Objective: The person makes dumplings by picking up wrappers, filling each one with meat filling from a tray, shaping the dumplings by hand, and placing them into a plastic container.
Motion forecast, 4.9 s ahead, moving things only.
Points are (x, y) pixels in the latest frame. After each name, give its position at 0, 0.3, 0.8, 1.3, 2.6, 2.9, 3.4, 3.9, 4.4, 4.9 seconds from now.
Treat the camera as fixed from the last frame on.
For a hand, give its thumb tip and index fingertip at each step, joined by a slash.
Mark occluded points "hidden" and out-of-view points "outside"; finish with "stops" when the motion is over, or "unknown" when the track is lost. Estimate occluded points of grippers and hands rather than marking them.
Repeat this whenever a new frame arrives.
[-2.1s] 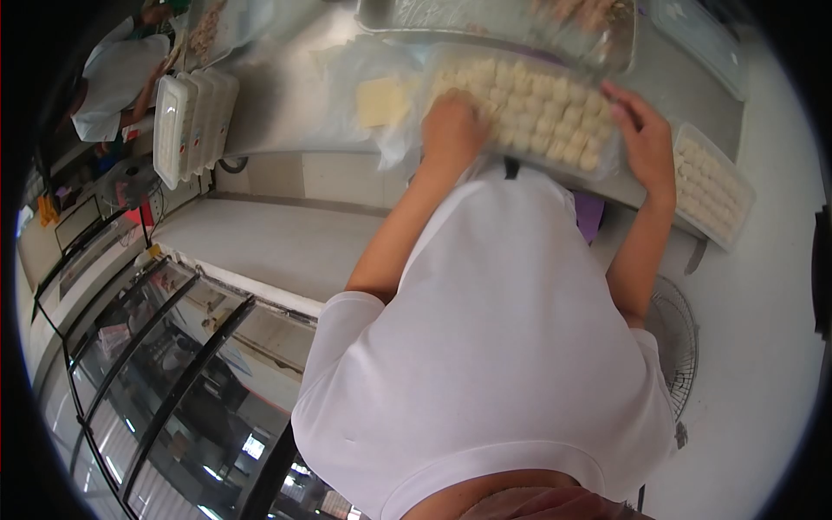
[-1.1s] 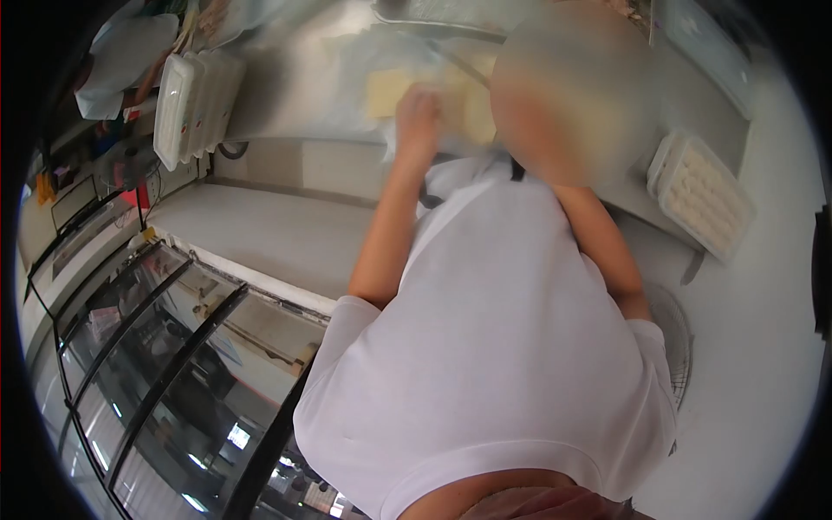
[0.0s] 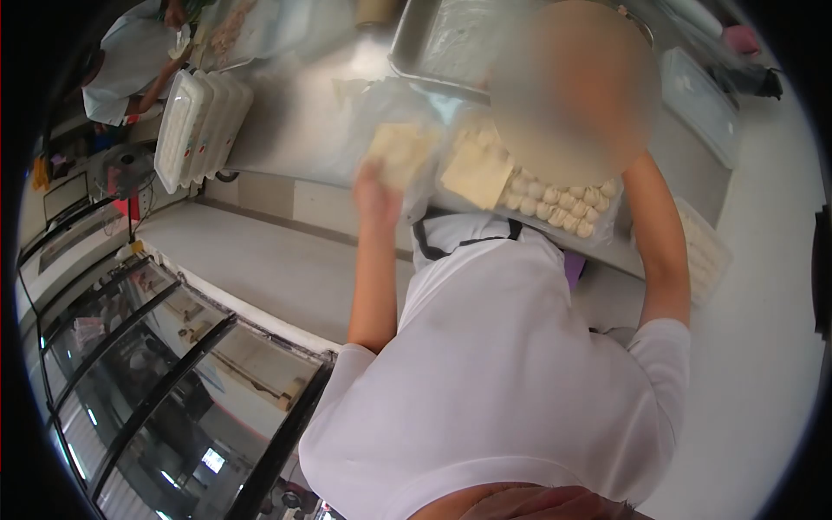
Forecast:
metal filling knife: hidden hidden hidden (512, 81) (618, 132) (614, 129) (548, 121) (545, 132) (549, 135) (552, 146)
yellow dumpling wrapper: (400, 153) (401, 150) (454, 90) (417, 111) (451, 115) (428, 129) (490, 102) (500, 107) (500, 115) (511, 132)
left hand: (377, 156)/(384, 137) (377, 143)/(392, 124) (425, 82)/(445, 65) (389, 103)/(408, 87) (427, 103)/(450, 89) (408, 114)/(427, 100) (478, 91)/(486, 78) (469, 88)/(501, 78) (470, 109)/(491, 83) (520, 144)/(515, 118)
right hand: (563, 76)/(548, 69) (540, 85)/(527, 80) (541, 125)/(520, 107) (552, 82)/(532, 73) (649, 138)/(646, 136) (650, 130)/(643, 126) (590, 144)/(579, 123) (596, 167)/(579, 147) (590, 168)/(575, 148) (602, 175)/(584, 160)

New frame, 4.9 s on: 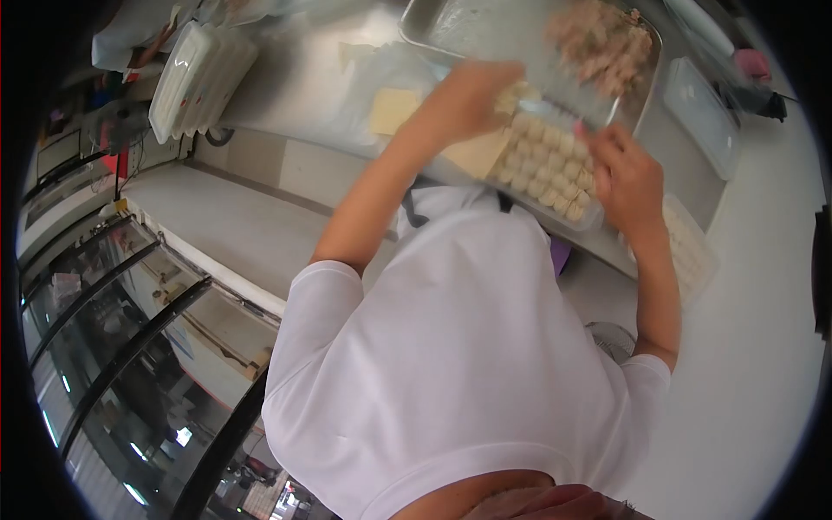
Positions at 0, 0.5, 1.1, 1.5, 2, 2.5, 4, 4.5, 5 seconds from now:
metal filling knife: (551, 113) (623, 134) (621, 147) (610, 147) (601, 143) (591, 145) (571, 146) (550, 131) (529, 116)
small stack of yellow wrappers: (477, 151) (477, 151) (477, 151) (477, 151) (477, 151) (477, 151) (482, 156) (480, 164) (396, 116)
yellow dumpling wrapper: (512, 97) (469, 70) (467, 76) (478, 95) (481, 104) (481, 104) (481, 104) (481, 104) hidden
left hand: (520, 109)/(517, 85) (459, 45)/(482, 59) (479, 71)/(480, 76) (481, 100)/(482, 80) (468, 152)/(471, 139) (478, 163)/(471, 148) (470, 160)/(460, 125) (465, 156)/(459, 138) (388, 113)/(378, 103)
right hand: (599, 147)/(583, 130) (662, 162)/(654, 138) (648, 177)/(646, 157) (635, 179)/(633, 158) (626, 174)/(624, 155) (620, 171)/(618, 155) (605, 170)/(605, 159) (579, 149)/(578, 138) (559, 129)/(559, 118)

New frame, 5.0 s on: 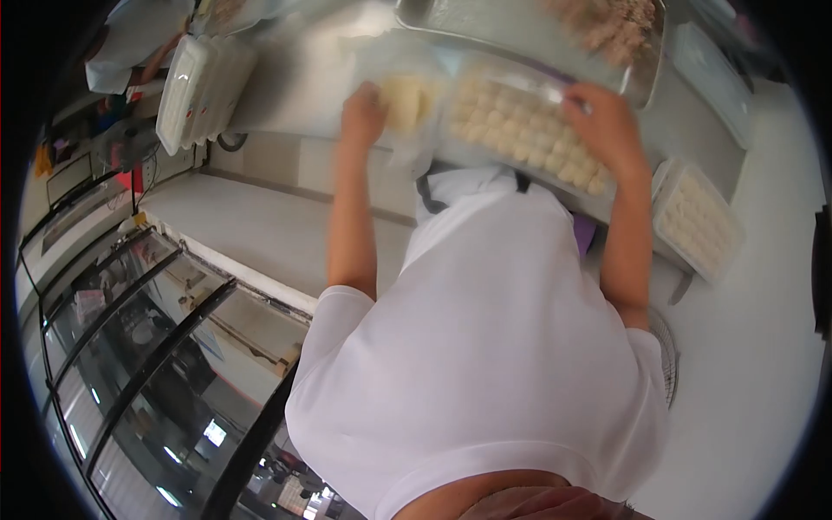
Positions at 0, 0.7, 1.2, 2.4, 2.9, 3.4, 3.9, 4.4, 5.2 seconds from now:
metal filling knife: (538, 90) (551, 95) (549, 89) (456, 66) (469, 51) (615, 71) (591, 65) (572, 60) (602, 71)
yellow dumpling wrapper: hidden hidden (405, 102) (404, 99) (322, 116) (362, 83) (426, 76) (523, 34) (514, 31)
left hand: (395, 100)/(383, 91) (413, 97)/(403, 98) (397, 99)/(395, 99) (406, 96)/(400, 95) (307, 110)/(315, 100) (353, 76)/(350, 65) (409, 64)/(422, 55) (500, 15)/(522, 7) (492, 16)/(510, 6)
right hand: (570, 100)/(569, 90) (578, 110)/(578, 98) (576, 103)/(573, 85) (484, 85)/(478, 82) (518, 60)/(501, 43) (647, 72)/(637, 60) (624, 67)/(614, 63) (601, 82)/(598, 69) (627, 68)/(626, 66)

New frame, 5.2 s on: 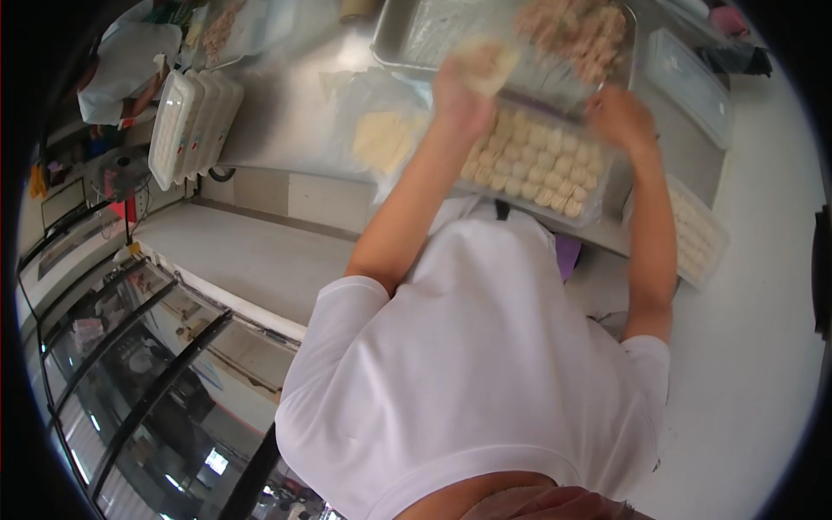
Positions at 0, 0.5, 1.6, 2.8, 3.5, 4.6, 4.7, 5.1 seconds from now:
metal filling knife: (572, 94) (533, 82) (542, 92) hidden (565, 104) (602, 66) hidden hidden
yellow dumpling wrapper: (484, 64) (486, 68) (469, 90) (416, 110) (452, 104) hidden hidden hidden
left hand: (462, 50)/(479, 38) (455, 52)/(477, 41) (488, 107)/(487, 65) (415, 92)/(425, 103) (462, 119)/(462, 101) (377, 147)/(370, 132) (377, 147)/(372, 133) (395, 141)/(392, 126)
right hand: (596, 88)/(596, 86) (562, 92)/(554, 78) (573, 115)/(566, 96) (521, 96)/(519, 93) (596, 115)/(597, 106) (644, 91)/(648, 69) (727, 263)/(717, 256) (696, 480)/(674, 476)

